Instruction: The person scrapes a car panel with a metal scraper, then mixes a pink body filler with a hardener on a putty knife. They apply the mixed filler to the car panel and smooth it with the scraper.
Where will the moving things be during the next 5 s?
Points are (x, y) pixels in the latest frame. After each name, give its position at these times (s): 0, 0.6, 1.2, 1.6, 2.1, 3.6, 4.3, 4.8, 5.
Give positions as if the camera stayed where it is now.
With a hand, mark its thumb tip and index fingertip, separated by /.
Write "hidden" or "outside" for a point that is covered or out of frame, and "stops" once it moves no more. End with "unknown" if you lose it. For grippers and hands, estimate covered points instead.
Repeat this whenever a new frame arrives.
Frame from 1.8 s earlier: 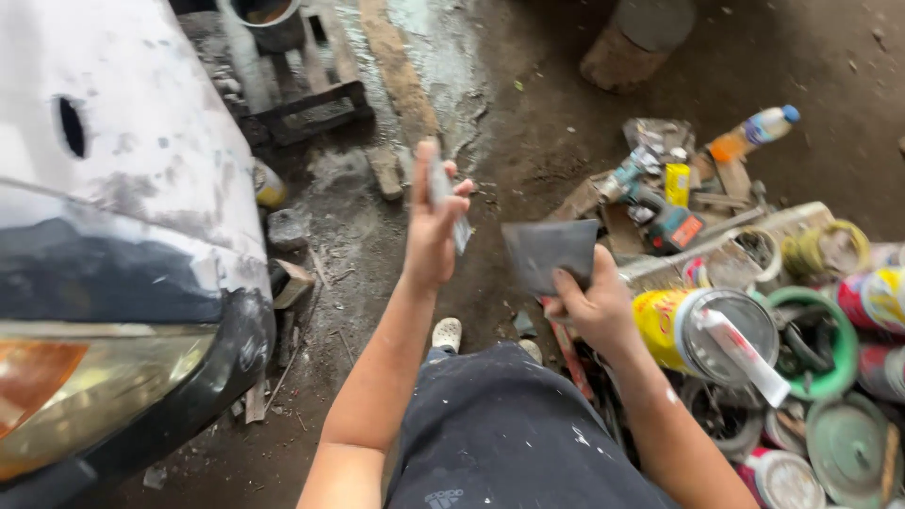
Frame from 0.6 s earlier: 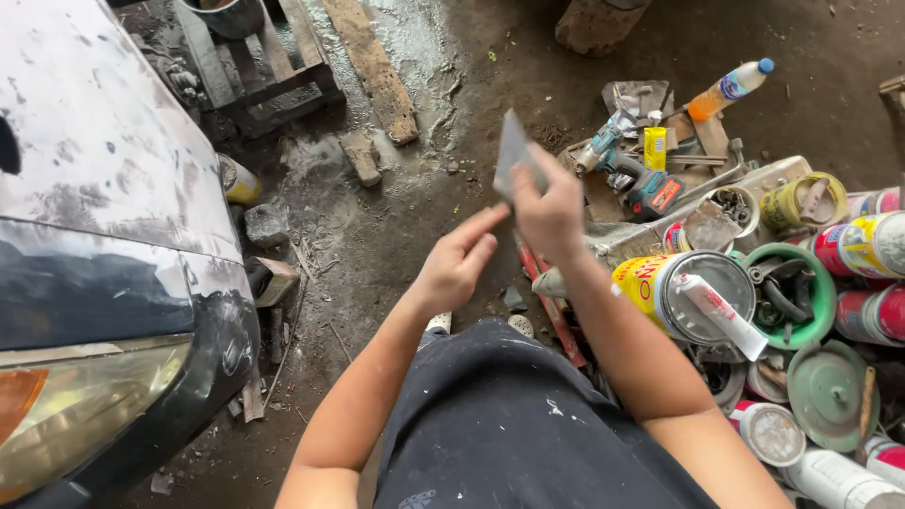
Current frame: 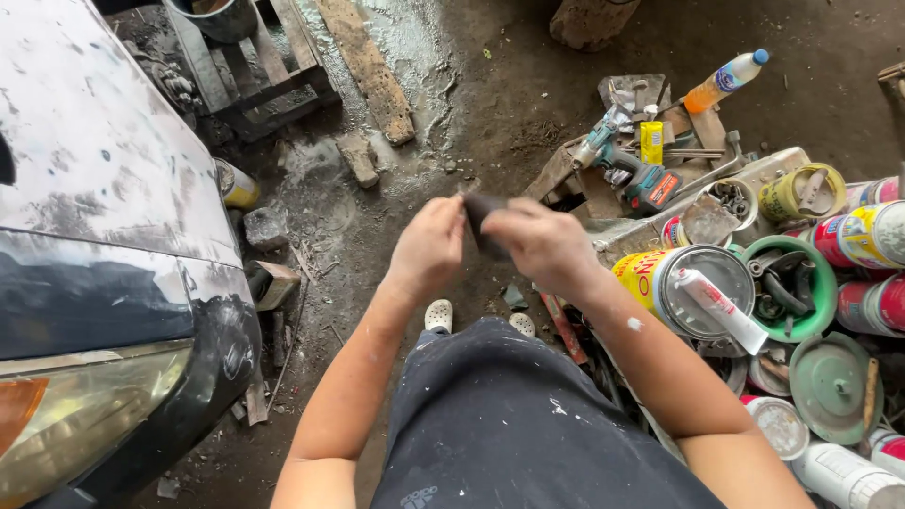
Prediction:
wide metal scraper blade: hidden hidden (598, 168) (527, 161) (500, 209) (500, 164) (520, 151) (585, 316) (593, 320)
metal scraper blade: (485, 223) (507, 270) (592, 185) (550, 157) (492, 220) (530, 224) (660, 270) (716, 307) (737, 321)
round metal can lid: (707, 291) (707, 291) (707, 291) (707, 291) (707, 291) (707, 291) (707, 291) (671, 248) (677, 241)
white and red hardener tube: (721, 308) (721, 308) (721, 308) (721, 308) (721, 308) (721, 308) (721, 308) (662, 262) (660, 260)
left hand: (468, 223)/(468, 204) (514, 236)/(517, 225) (505, 225)/(500, 225) (565, 261)/(567, 238) (447, 170)/(378, 103) (502, 197)/(477, 168) (494, 155)/(500, 134) (589, 279)/(601, 263) (599, 282)/(603, 260)
right hand: (502, 217)/(503, 202) (504, 276)/(500, 263) (617, 190)/(593, 177) (568, 179)/(548, 194) (515, 215)/(497, 208) (539, 259)/(529, 221) (676, 288)/(697, 249) (667, 286)/(686, 257) (663, 279)/(683, 255)

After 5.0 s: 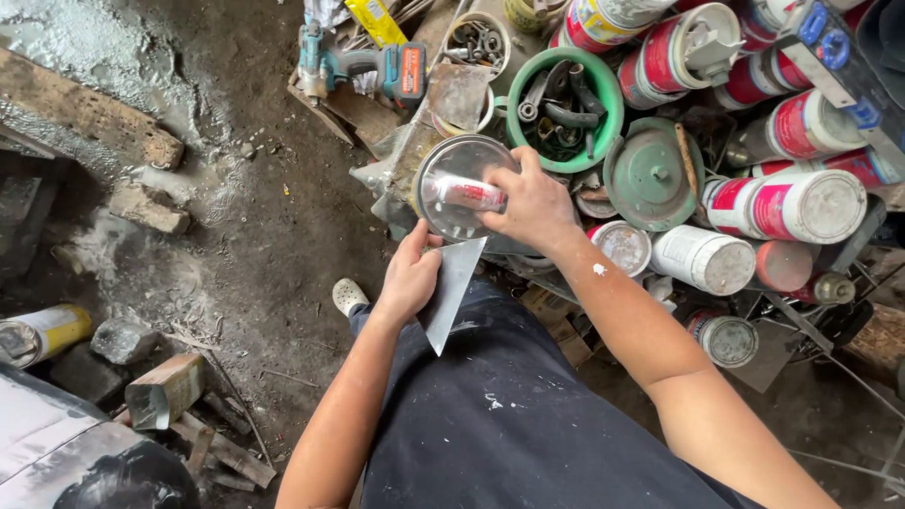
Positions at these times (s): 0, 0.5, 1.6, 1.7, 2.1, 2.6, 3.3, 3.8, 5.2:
wide metal scraper blade: (450, 290) (536, 280) (369, 420) (368, 428) (317, 389) (423, 365) (317, 336) (408, 282) (313, 375)
metal scraper blade: (565, 227) (622, 219) (551, 373) (567, 374) (477, 311) (460, 303) (439, 293) (510, 369) hidden
round metal can lid: (470, 187) (606, 156) (515, 494) stops
white and red hardener tube: (474, 195) (613, 136) (544, 470) stops
left hand: (432, 253)/(426, 219) (550, 245)/(540, 193) (349, 400)/(358, 418) (351, 416)/(350, 431) (295, 393)/(296, 387) (384, 350)/(398, 334) (274, 347)/(300, 316) (376, 277)/(392, 268) (262, 378)/(289, 340)
right hand: (484, 219)/(490, 183) (598, 177)/(623, 146) (563, 376)/(547, 339) (586, 375)/(566, 328) (489, 323)/(483, 297) (450, 275)/(446, 265) (455, 301)/(443, 280) (538, 387)/(526, 374) (463, 267)/(456, 254)

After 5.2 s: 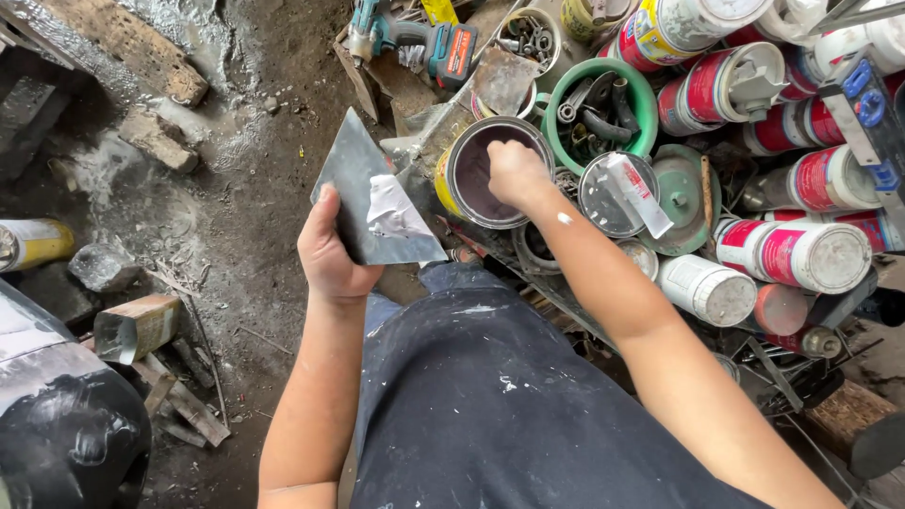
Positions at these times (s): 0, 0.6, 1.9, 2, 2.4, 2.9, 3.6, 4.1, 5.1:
wide metal scraper blade: (371, 202) (384, 185) (477, 211) (475, 212) (478, 199) (459, 192) (438, 186) (450, 188) (446, 236)
metal scraper blade: hidden (513, 177) (531, 193) (533, 187) (561, 161) (505, 203) (570, 177) (523, 212) (450, 145)
white and red hardener tube: (638, 194) (638, 194) (638, 194) (638, 194) (638, 194) (638, 194) (638, 194) (638, 194) (620, 179)
left hand: (327, 189)/(356, 163) (350, 188)/(371, 161) (447, 183)/(464, 166) (443, 184)/(459, 167) (470, 211)/(470, 182) (457, 207)/(459, 179) (397, 170)/(412, 153) (414, 184)/(427, 162) (420, 211)/(437, 202)
right hand: (503, 172)/(497, 162) (537, 194)/(513, 167) (523, 240)/(527, 228) (530, 230)/(528, 220) (533, 221)/(556, 176) (500, 262)/(488, 235) (615, 198)/(604, 142) (543, 246)/(525, 206) (606, 196)/(629, 162)

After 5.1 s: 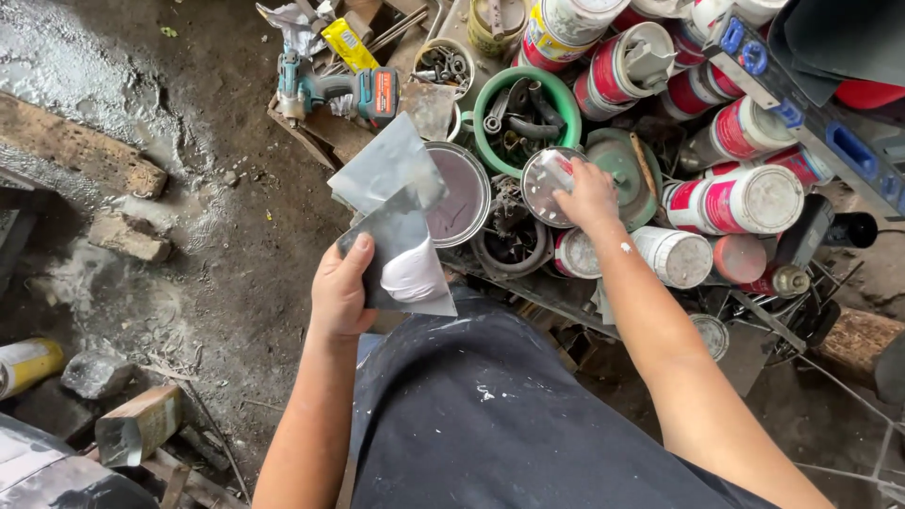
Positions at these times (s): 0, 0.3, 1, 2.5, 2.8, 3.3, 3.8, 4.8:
wide metal scraper blade: (397, 257) (369, 257) (328, 262) (388, 273) (388, 276) (388, 278) (388, 280) (346, 289)
metal scraper blade: (385, 170) (353, 173) (297, 182) (355, 195) (358, 197) (360, 201) (362, 202) (299, 211)
round metal can lid: (556, 185) (557, 179) (507, 172) (424, 185) stops
white and red hardener tube: (563, 173) (564, 175) (502, 240) (421, 246) (423, 250) (422, 257) (421, 260) (425, 222)
left hand: (366, 238)/(383, 226) (330, 242)/(350, 228) (284, 255)/(302, 233) (358, 258)/(376, 243) (362, 258)/(378, 243) (365, 261)/(380, 243) (366, 261)/(379, 247) (317, 274)/(338, 247)
right hand: (556, 190)/(571, 154) (568, 194)/(575, 163) (507, 229)/(510, 215) (438, 241)/(435, 215) (441, 246)/(438, 229) (441, 251)/(441, 236) (440, 255)/(441, 240) (446, 222)/(432, 209)

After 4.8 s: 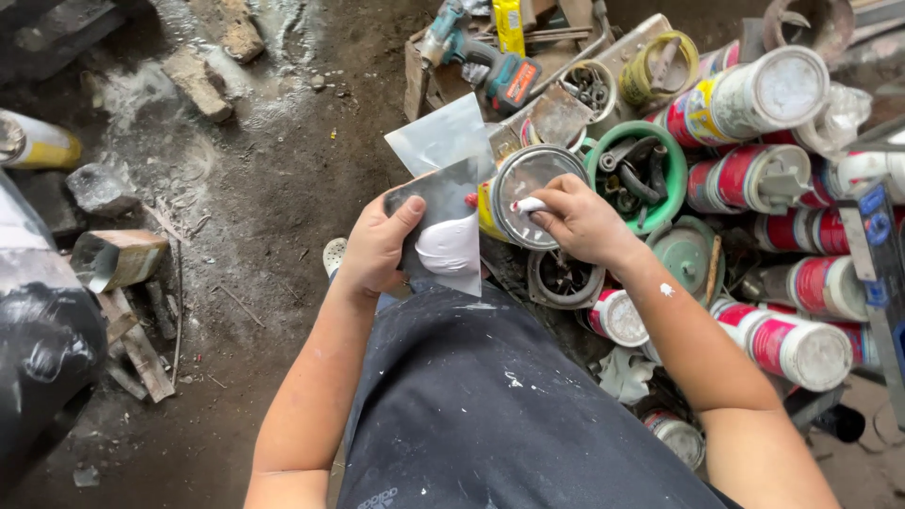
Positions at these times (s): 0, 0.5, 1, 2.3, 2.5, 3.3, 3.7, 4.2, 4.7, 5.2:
wide metal scraper blade: (438, 226) (438, 244) (270, 242) (192, 288) (172, 295) (187, 297) (131, 310) (216, 275) (167, 282) (157, 287)
metal scraper blade: (440, 139) (417, 160) (359, 145) (187, 262) (204, 274) (225, 288) (155, 276) (165, 312) (216, 277) (198, 278)
white and red hardener tube: (532, 205) outside stops
left hand: (426, 199)/(450, 187) (398, 218)/(422, 203) (219, 249)/(246, 229) (148, 307)/(163, 286) (144, 312)/(153, 287) (144, 317)/(158, 293) (144, 331)/(123, 312) (183, 282)/(190, 264) (145, 305)/(155, 279) (138, 310)/(151, 282)
right hand: (536, 220)/(530, 203) (512, 165)/(459, 136) (401, 128)/(346, 97) (231, 299)/(184, 269) (250, 320)/(205, 312) (256, 309)/(212, 287) (216, 314)/(156, 312) (241, 341)/(184, 339) (270, 318)/(217, 314) (252, 327)/(203, 322)

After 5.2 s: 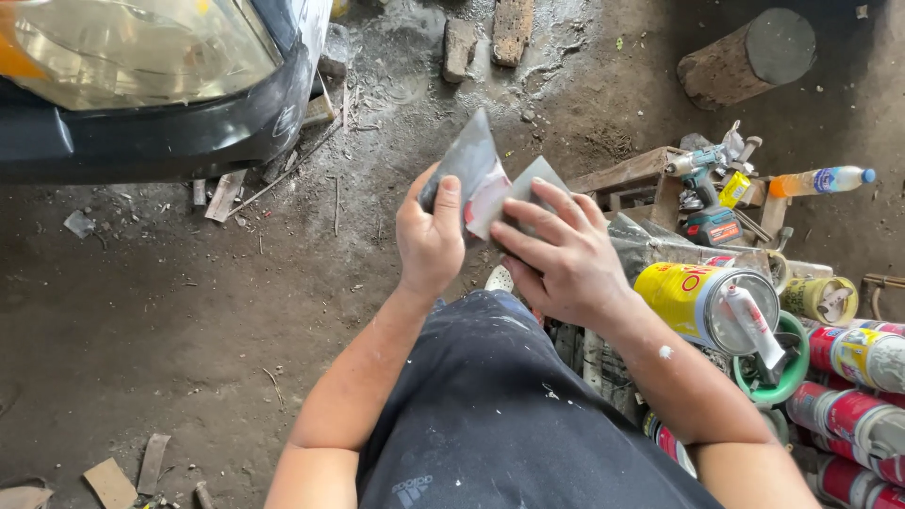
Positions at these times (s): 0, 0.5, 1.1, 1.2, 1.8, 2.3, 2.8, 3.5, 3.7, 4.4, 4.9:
wide metal scraper blade: (468, 174) (471, 191) (511, 182) (512, 182) (464, 186) (472, 180) (474, 197) (497, 182) (469, 170) (471, 176) (483, 190)
metal scraper blade: (523, 201) (521, 206) (539, 203) (532, 207) (559, 191) (535, 195) (529, 214) (522, 210) (531, 217) (543, 190) (539, 210)
left hand: (450, 178)/(459, 164) (437, 176)/(451, 169) (499, 202)/(503, 173) (487, 203)/(491, 175) (429, 175)/(443, 166) (454, 188)/(460, 172) (451, 187)/(463, 180) (483, 202)/(487, 175) (465, 195)/(463, 169) (454, 185)/(455, 168) (459, 185)/(468, 179)
right hand: (508, 262)/(494, 230) (535, 243)/(520, 198) (517, 271)/(505, 240) (513, 275)/(498, 248) (547, 236)/(550, 202) (517, 254)/(512, 218) (536, 259)/(531, 213) (504, 269)/(485, 245) (530, 277)/(510, 253) (527, 247)/(516, 213) (540, 268)/(529, 222)

